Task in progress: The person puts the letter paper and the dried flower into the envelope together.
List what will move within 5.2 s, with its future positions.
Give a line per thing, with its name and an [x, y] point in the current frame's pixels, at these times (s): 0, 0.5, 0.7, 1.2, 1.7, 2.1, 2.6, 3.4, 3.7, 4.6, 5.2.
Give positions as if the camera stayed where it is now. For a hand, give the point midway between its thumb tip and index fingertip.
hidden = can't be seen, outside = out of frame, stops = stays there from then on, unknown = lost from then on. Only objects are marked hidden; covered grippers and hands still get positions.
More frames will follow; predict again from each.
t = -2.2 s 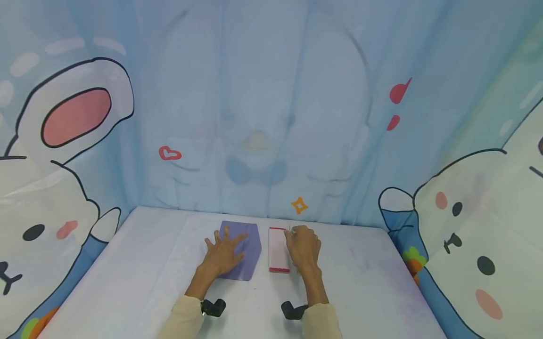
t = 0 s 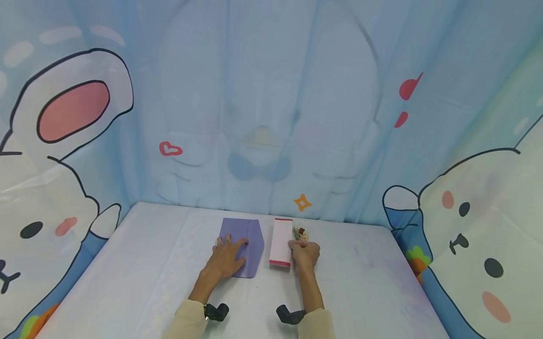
white letter paper with red edges: [281, 242] [275, 241] [267, 242] [258, 246] [255, 245] [251, 245] [249, 245] [247, 245] [247, 243] [246, 236] hidden
right hand: [305, 240] [299, 238] [292, 239] [284, 243] [281, 241] [276, 241] [274, 242] [268, 240] [267, 240] [264, 239] [262, 239]

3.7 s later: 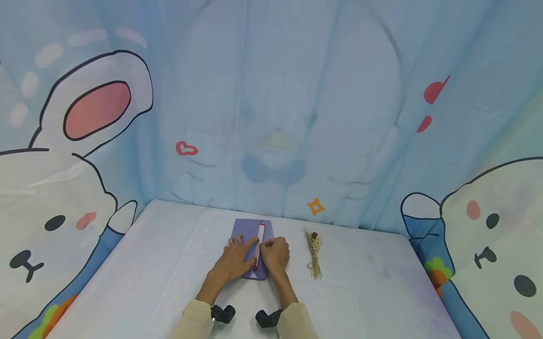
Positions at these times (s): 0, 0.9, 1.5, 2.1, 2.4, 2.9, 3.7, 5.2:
right hand: [278, 243] [275, 242] [274, 241] [274, 241] [277, 238] [298, 227] [327, 234] [330, 245]

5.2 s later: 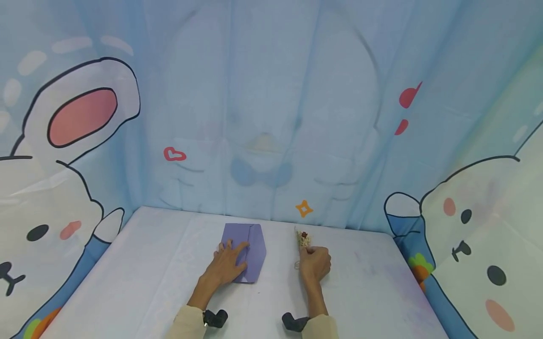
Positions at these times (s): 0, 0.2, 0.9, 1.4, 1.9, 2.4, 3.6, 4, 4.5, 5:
small dried flower bouquet: [304, 249] [301, 248] [288, 245] [276, 245] [264, 244] [262, 246] [250, 250] [250, 248] [249, 242] [248, 239]
right hand: [319, 245] [316, 244] [303, 240] [291, 240] [279, 239] [275, 242] [270, 241] [267, 241] [264, 242] [263, 243]

